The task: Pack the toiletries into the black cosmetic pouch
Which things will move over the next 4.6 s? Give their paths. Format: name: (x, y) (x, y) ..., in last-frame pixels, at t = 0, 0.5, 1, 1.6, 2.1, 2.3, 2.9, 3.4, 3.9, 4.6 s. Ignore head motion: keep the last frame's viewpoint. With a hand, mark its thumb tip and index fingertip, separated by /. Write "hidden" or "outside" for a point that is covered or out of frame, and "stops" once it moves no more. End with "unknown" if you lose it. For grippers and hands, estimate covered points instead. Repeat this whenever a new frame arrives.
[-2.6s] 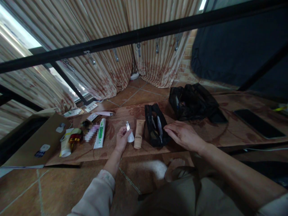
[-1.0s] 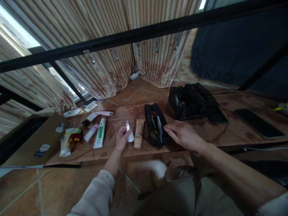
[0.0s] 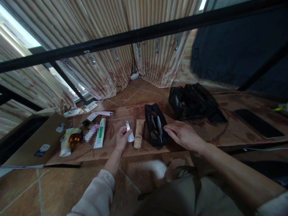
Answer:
left hand: (132, 130)/(129, 129) (132, 130)/(129, 129) (132, 130)/(129, 130) (132, 130)/(129, 129) (132, 130)/(129, 130) (132, 130)/(129, 130) (131, 131)/(129, 129) (128, 128)/(128, 129) stops

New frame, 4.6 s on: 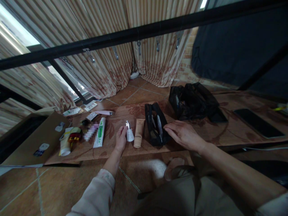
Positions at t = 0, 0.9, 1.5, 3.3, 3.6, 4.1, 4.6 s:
left hand: (127, 127)/(128, 129) (128, 128)/(128, 129) (128, 128)/(128, 129) (126, 127)/(128, 129) (124, 127)/(128, 129) (129, 128)/(129, 128) (130, 124)/(128, 122)

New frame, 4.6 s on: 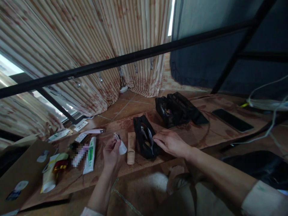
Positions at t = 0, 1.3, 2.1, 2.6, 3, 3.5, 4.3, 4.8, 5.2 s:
small white bottle with silver cap: (121, 145) (148, 136) stops
beige cosmetic tube: (131, 148) (131, 148) (132, 142) (123, 145) stops
left hand: (121, 141)/(119, 139) (144, 129)/(145, 125) (135, 151)/(132, 147) (126, 149)/(125, 149) (124, 147)/(127, 147) (121, 147)/(127, 147) (125, 148)/(125, 145) (123, 147)/(124, 145) (120, 146)/(126, 145)
right hand: (154, 141)/(155, 143) (155, 140)/(155, 143) (155, 140)/(155, 143) (155, 140)/(155, 143) (155, 140)/(155, 142) (155, 148)/(162, 156) (157, 138)/(154, 141) stops

